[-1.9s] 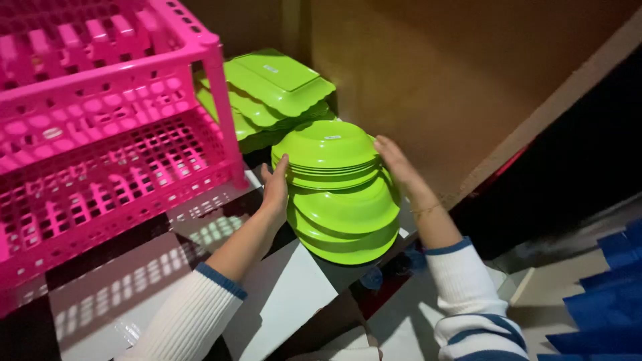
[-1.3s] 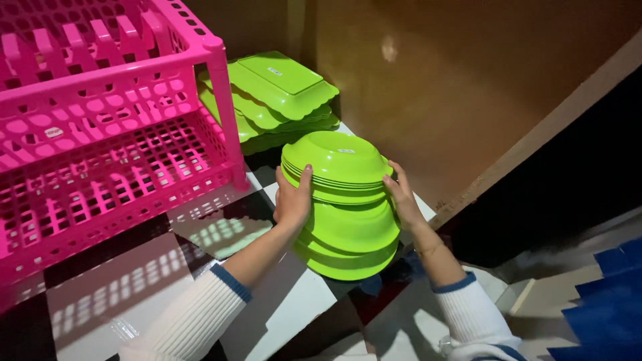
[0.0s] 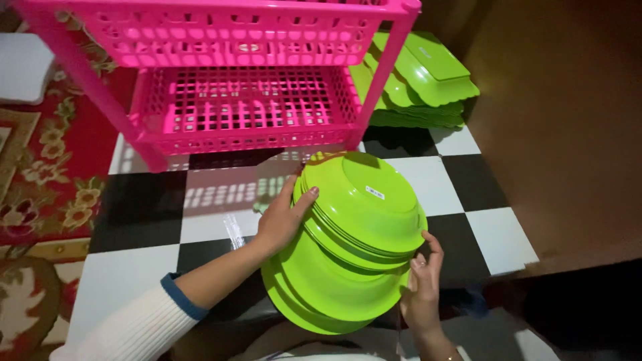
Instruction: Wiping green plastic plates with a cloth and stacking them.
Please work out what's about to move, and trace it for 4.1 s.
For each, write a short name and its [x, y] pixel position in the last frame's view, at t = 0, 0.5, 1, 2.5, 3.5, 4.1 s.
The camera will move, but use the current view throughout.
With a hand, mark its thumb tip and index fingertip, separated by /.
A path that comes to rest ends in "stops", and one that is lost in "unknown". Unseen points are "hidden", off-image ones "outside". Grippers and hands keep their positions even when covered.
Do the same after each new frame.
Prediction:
stack of round green plates: [346, 241] [295, 231] [284, 228] [289, 215] [327, 266] [311, 249]
round green plate: hidden hidden hidden [247, 234] [321, 248] [318, 205]
left hand: [314, 193]/[294, 176] [268, 163]/[278, 167] [219, 245]/[210, 227] [244, 236]/[226, 213] [319, 335]/[349, 321] [267, 262]/[281, 258]
right hand: [416, 261]/[424, 230] [349, 287]/[371, 248] [385, 197]/[382, 175] [361, 199]/[360, 174] [395, 211]/[373, 213] [390, 209]/[412, 174]

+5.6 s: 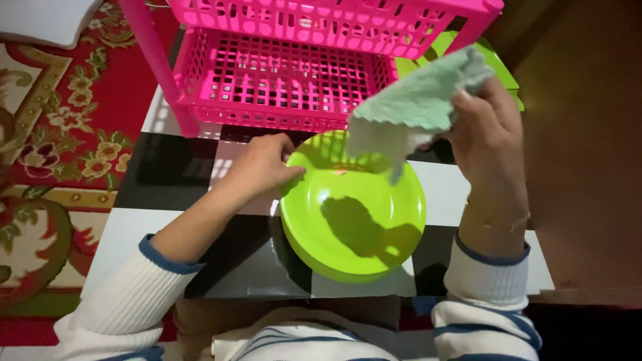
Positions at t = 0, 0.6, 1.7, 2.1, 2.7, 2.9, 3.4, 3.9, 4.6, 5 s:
round green plate: [353, 201] [335, 187] [330, 161] [320, 157] [334, 166] [349, 191] [352, 196] [350, 181] [361, 195] [369, 205]
pale mint cloth: [413, 105] [376, 185] [300, 183] [321, 204] [296, 202] [348, 145] [342, 150] [322, 219] [316, 163] [321, 170]
left hand: [301, 170]/[290, 151] [281, 152]/[309, 152] [253, 159]/[284, 150] [239, 148]/[274, 134] [248, 156]/[288, 144] [271, 171]/[303, 163] [272, 172]/[298, 162] [255, 159]/[299, 148] [271, 170]/[310, 161] [273, 179]/[306, 174]
right hand: [463, 96]/[447, 72] [391, 194]/[389, 182] [314, 221]/[310, 192] [334, 247]/[334, 201] [322, 271]/[318, 207] [340, 205]/[350, 160] [328, 212]/[352, 162] [340, 251]/[339, 226] [314, 189]/[301, 175] [330, 192]/[310, 177]

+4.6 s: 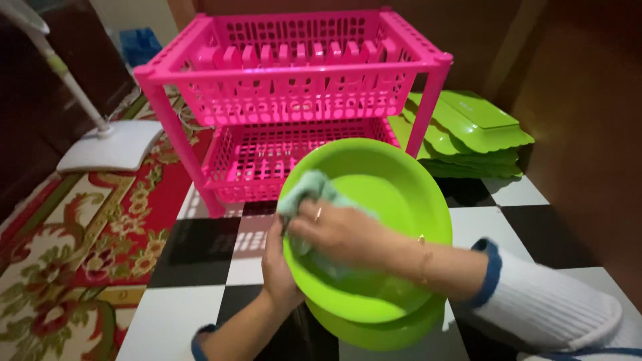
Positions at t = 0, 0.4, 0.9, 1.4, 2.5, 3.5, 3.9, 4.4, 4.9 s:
round green plate: [365, 231] [378, 241] [368, 211] [363, 211] [355, 199] [345, 193] [359, 202] [369, 214] [362, 206]
pale mint cloth: [311, 201] [310, 202] [348, 190] [367, 162] [402, 180] [354, 245] [343, 249] [364, 154] [324, 215]
left hand: [279, 218]/[313, 206] [284, 229]/[313, 221] [288, 204]/[304, 189] [286, 204]/[313, 193] [282, 206]/[313, 195] [269, 206]/[295, 196] [283, 206]/[314, 195] [303, 223]/[320, 213] [288, 215]/[319, 205]
right hand: [318, 230]/[303, 217] [329, 226]/[307, 214] [358, 192]/[345, 174] [365, 177]/[360, 158] [384, 220]/[377, 189] [378, 237]/[362, 222] [354, 234]/[351, 222] [365, 204]/[347, 180] [334, 241]/[331, 230]

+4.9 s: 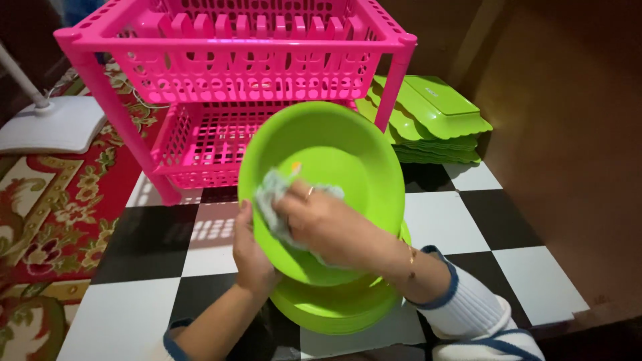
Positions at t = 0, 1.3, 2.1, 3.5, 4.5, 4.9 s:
round green plate: [322, 193] [279, 167] [323, 185] [319, 181] [323, 184] [285, 164]
pale mint cloth: [281, 203] [301, 209] [431, 179] [348, 132] [297, 150] [284, 183]
left hand: [243, 203]/[277, 191] [199, 190]/[230, 172] [230, 184]/[238, 160] [251, 204]/[265, 187] [243, 208]/[270, 210] [199, 201]/[229, 175]
right hand: [291, 229]/[288, 218] [332, 252]/[309, 220] [396, 184]/[404, 153] [308, 174]/[301, 125] [277, 199]/[257, 160] [288, 209]/[271, 165]

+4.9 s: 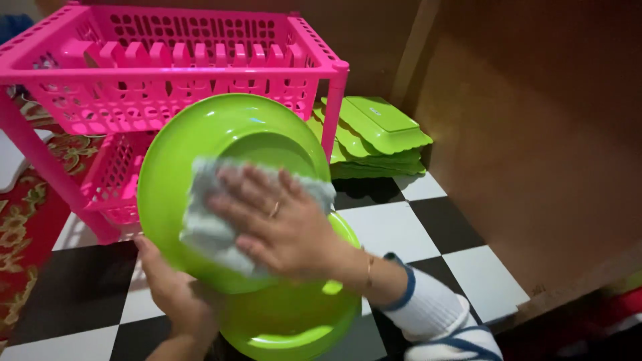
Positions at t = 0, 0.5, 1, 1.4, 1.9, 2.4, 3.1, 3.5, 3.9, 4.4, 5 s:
round green plate: [236, 193] [245, 196] [282, 180] [286, 199] [268, 164] [284, 226] [252, 164] [298, 210] [234, 135] [256, 163] [304, 275]
pale mint cloth: [231, 213] [242, 235] [311, 126] [284, 132] [308, 126] [266, 187] [258, 171] [258, 163] [272, 226] [306, 148] [339, 198]
left hand: [142, 241]/[176, 210] [165, 236]/[182, 215] [178, 161]/[213, 148] [210, 154]/[245, 156] [203, 153]/[241, 162] [174, 181]/[264, 183] [160, 185]/[201, 157] [203, 183]/[263, 167] [109, 125]/[156, 110] [145, 140]/[180, 151] [282, 291]/[273, 276]
right hand: [238, 239]/[215, 196] [221, 282]/[198, 244] [323, 126]/[327, 89] [288, 156]/[289, 117] [298, 150]/[309, 98] [257, 217]/[237, 182] [274, 196]/[263, 138] [265, 195]/[271, 134] [256, 323]/[224, 245] [313, 191]/[320, 104] [364, 188]/[378, 199]

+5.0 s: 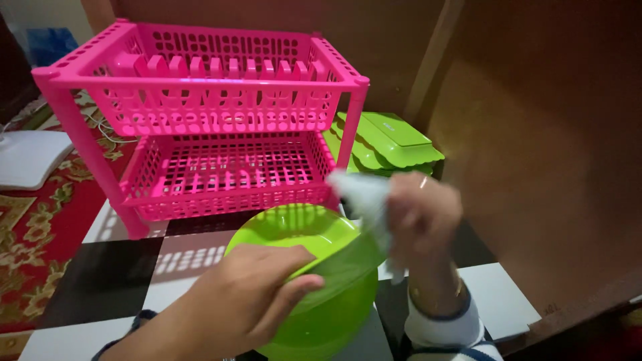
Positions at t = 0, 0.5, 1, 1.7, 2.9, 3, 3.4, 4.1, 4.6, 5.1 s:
round green plate: [331, 276] [376, 243] [336, 231] [299, 238] [278, 234] [248, 212] [266, 224] [230, 214] [305, 264] [272, 201]
pale mint cloth: [366, 206] [405, 136] [406, 169] [338, 218] [298, 215] [283, 259] [286, 204] [283, 239] [307, 163] [352, 202]
left hand: [311, 289]/[301, 275] [326, 347]/[322, 300] [193, 210]/[240, 186] [229, 235]/[261, 228] [194, 255]/[239, 239] [167, 245]/[221, 228] [187, 267]/[231, 246] [130, 259]/[188, 222] [202, 274]/[257, 269] [177, 244]/[210, 212]
right hand: [391, 196]/[402, 209] [428, 158]/[396, 171] [414, 194]/[387, 198] [348, 193]/[341, 179] [303, 231]/[295, 195] [296, 260]/[291, 214] [285, 231]/[283, 187] [302, 250]/[285, 208] [310, 201]/[315, 151] [366, 214]/[350, 204]

